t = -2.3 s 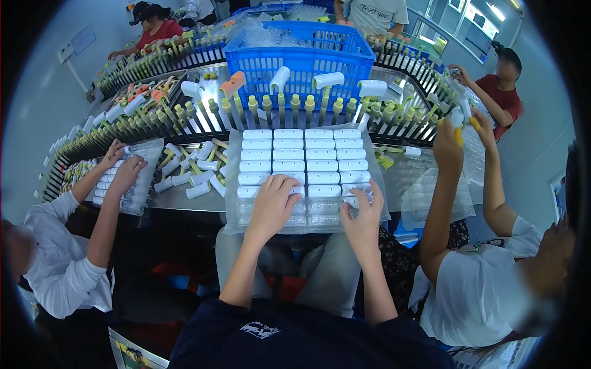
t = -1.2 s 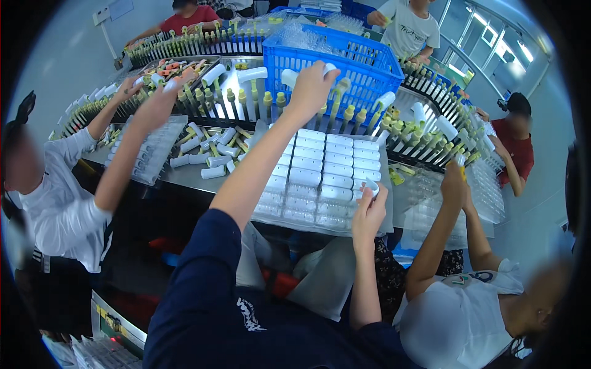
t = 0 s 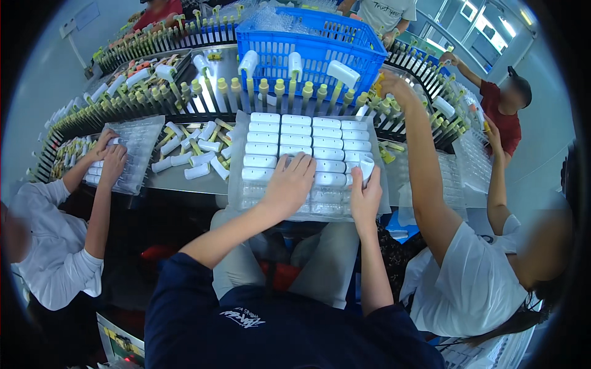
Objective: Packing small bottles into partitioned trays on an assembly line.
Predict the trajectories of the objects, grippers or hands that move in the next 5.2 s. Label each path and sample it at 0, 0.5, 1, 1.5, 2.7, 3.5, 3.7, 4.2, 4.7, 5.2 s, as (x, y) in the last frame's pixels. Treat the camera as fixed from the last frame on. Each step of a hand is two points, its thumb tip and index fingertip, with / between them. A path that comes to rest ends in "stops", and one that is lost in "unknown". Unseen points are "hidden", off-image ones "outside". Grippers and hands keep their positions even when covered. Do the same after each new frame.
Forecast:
white plastic shell: (366, 169) (358, 159) (348, 59) (269, 61) (226, 66) stops
white plastic shell: (260, 161) (260, 161) (260, 161) (260, 161) (266, 161) (260, 52) (224, 52) (201, 55) (162, 75) (162, 75)
white plastic shell: (331, 179) (331, 179) (331, 179) (331, 179) (324, 177) (326, 178) (327, 178) (324, 177) (327, 178) (372, 136)
white plastic shell: (258, 174) (258, 174) (258, 174) (258, 174) (258, 174) (258, 174) (258, 174) (258, 174) (258, 174) (270, 174)
left hand: (312, 184)/(315, 164) (316, 174)/(310, 159) (317, 172)/(310, 159) (320, 175)/(313, 161) (271, 168)/(268, 154) (257, 44)/(248, 53) (227, 47)/(216, 53) (207, 61)/(198, 59) (195, 94)/(181, 79) (276, 179)/(270, 165)
right hand: (358, 168)/(361, 170) (368, 160)/(371, 155) (353, 61)/(360, 47) (288, 63)/(286, 48) (326, 184)/(331, 172) (321, 182)/(329, 172) (323, 181)/(331, 172) (323, 181)/(328, 171) (325, 181)/(332, 172) (372, 137)/(374, 138)

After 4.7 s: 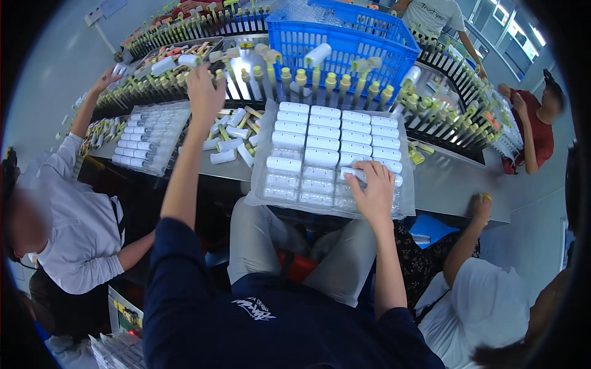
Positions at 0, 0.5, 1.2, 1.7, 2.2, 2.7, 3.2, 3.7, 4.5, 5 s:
white plastic shell: (353, 173) (402, 134) (335, 54) (285, 50) (285, 50) hidden hidden hidden hidden hidden
white plastic shell: (284, 164) (295, 164) (297, 164) (298, 165) (338, 101) (380, 56) hidden hidden hidden hidden
white plastic shell: (398, 180) (398, 180) (398, 180) (391, 174) (394, 174) (406, 168) (416, 158) (353, 45) hidden hidden
left hand: (222, 79)/(208, 64) (300, 170)/(295, 156) (302, 172)/(297, 157) (293, 169)/(295, 158) (337, 109)/(335, 94) (386, 66)/(376, 58) (344, 67)/(339, 51) (332, 141)/(334, 124) (331, 160)/(333, 142) (330, 160)/(331, 149)
right hand: (350, 176)/(359, 168) (402, 135)/(404, 137) (335, 62)/(341, 49) (382, 172)/(387, 164) (386, 169)/(393, 164) (402, 168)/(399, 165) (426, 154)/(415, 157) (341, 36)/(355, 42) (299, 122)/(300, 112) (359, 166)/(363, 154)

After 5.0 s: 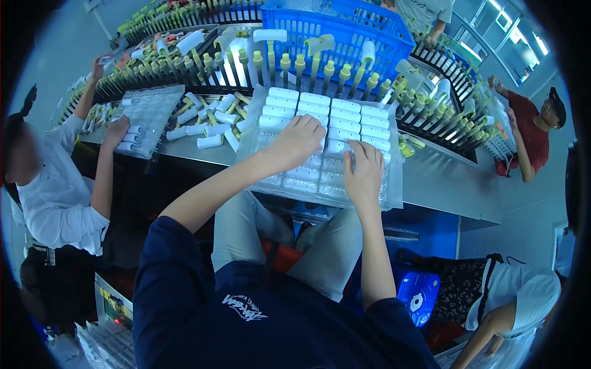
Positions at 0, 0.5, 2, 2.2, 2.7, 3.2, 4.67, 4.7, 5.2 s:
white plastic shell: (319, 144) (264, 35) (160, 45) hidden hidden hidden hidden hidden hidden
white plastic shell: (341, 147) (340, 148) (342, 148) (343, 151) (351, 148) (391, 108) hidden hidden hidden
white plastic shell: (382, 157) (382, 157) (382, 157) (382, 157) (382, 157) (362, 149) (369, 94) (354, 81) (249, 27)
left hand: (318, 148)/(319, 137) (262, 29)/(251, 33) (163, 50)/(160, 39) (179, 62)/(177, 52) (343, 153)/(343, 145) (358, 157)/(360, 148) (368, 101)/(358, 83) (361, 88)/(346, 69) (259, 28)/(245, 33)
right hand: (348, 155)/(352, 143) (347, 157)/(352, 144) (351, 158)/(356, 146) (353, 160)/(357, 148) (345, 152)/(351, 141) (385, 110)/(390, 106) (385, 144)/(381, 135) (392, 157)/(387, 149) (373, 169)/(368, 168)

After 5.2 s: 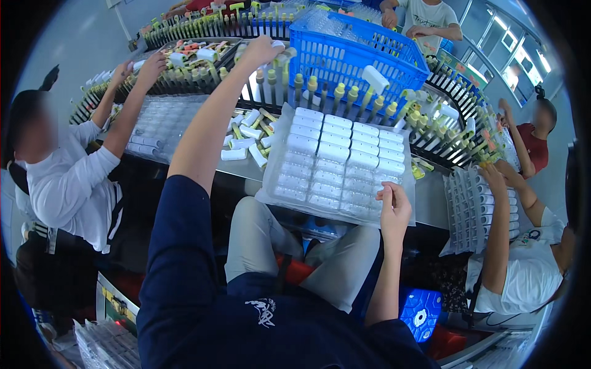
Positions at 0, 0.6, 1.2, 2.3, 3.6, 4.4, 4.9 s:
white plastic shell: (391, 167) (396, 171) (393, 162) (332, 68) hidden hidden hidden
white plastic shell: (332, 153) (332, 153) (337, 153) hidden (331, 88) hidden hidden
white plastic shell: (363, 160) (363, 160) (363, 160) hidden (363, 158) (379, 152) (384, 153)
left hand: (286, 49)/(271, 52) (238, 66)/(242, 46) (335, 152)/(334, 144) (343, 150)/(340, 143) (331, 90)/(322, 90) (267, 51)/(262, 52) (226, 53)/(221, 49)
right hand: (387, 188)/(382, 186) (393, 169)/(399, 162) (386, 165)/(396, 156) (327, 77)/(326, 57) (357, 159)/(366, 152) (375, 149)/(377, 148) (379, 149)/(381, 147)

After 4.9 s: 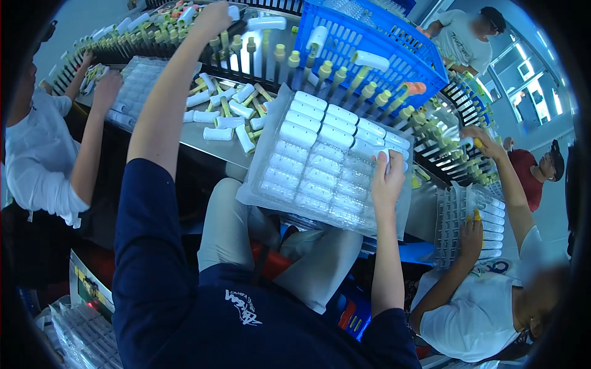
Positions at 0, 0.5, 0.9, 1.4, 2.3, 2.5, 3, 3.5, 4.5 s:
white plastic shell: (385, 157) (381, 158) (395, 161) (340, 220) (440, 177) (417, 174) (420, 177) (401, 77) hidden
white plastic shell: (233, 13) (181, 0) (209, 68) (296, 166) (301, 96) (385, 64) (352, 47) hidden hidden
orange shell on yellow stick: hidden hidden hidden (319, 179) (415, 179) hidden hidden hidden hidden
white plastic shell: hidden hidden hidden hidden hidden hidden (297, 132) (302, 125) (315, 111)
white plastic shell: hidden hidden hidden hidden hidden hidden (361, 148) (360, 143) (358, 134)
left hand: (221, 15)/(216, 10) (191, 3)/(185, 6) (213, 83)/(201, 61) (290, 182)/(284, 145) (309, 110)/(302, 83) (382, 75)/(376, 60) (344, 57)/(351, 39) (333, 111)/(331, 104) (305, 123)/(310, 111)
right hand: (379, 152)/(381, 149) (382, 156)/(384, 154) (379, 157)/(391, 150) (344, 210)/(354, 201) (425, 168)/(432, 170) (407, 166)/(412, 166) (423, 169)/(416, 168) (398, 64)/(399, 75) (346, 131)/(355, 117)

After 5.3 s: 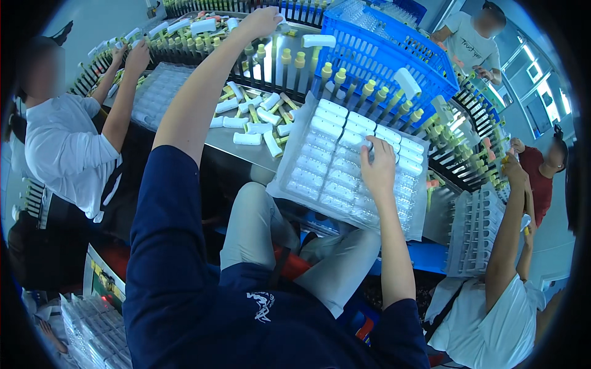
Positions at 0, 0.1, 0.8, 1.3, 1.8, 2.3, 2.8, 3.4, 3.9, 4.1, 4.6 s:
white plastic shell: (368, 145) (363, 141) (363, 138) (366, 97) (315, 41) hidden hidden hidden hidden hidden hidden
white plastic shell: (326, 127) (326, 127) (329, 128) (332, 113) (340, 113) (306, 37) (270, 9) hidden hidden hidden hidden
white plastic shell: hidden hidden hidden hidden hidden hidden hidden (306, 81) (288, 25) (281, 29) hidden
left hand: (277, 18)/(274, 15) (276, 27)/(272, 19) (325, 126)/(329, 119) (326, 127)/(329, 120) (332, 130)/(335, 119) (305, 44)/(300, 43) (272, 19)/(266, 20) (310, 88)/(303, 86) (290, 26)/(280, 30) (274, 30)/(271, 30) (325, 107)/(326, 100)
right hand: (364, 148)/(367, 138) (364, 148)/(367, 138) (354, 141)/(360, 135) (373, 100)/(379, 93) (320, 42)/(325, 32) (374, 94)/(376, 83) (402, 183)/(401, 172) (383, 188)/(389, 171) (378, 175)/(379, 164) (384, 180)/(384, 172) (384, 152)/(387, 144)

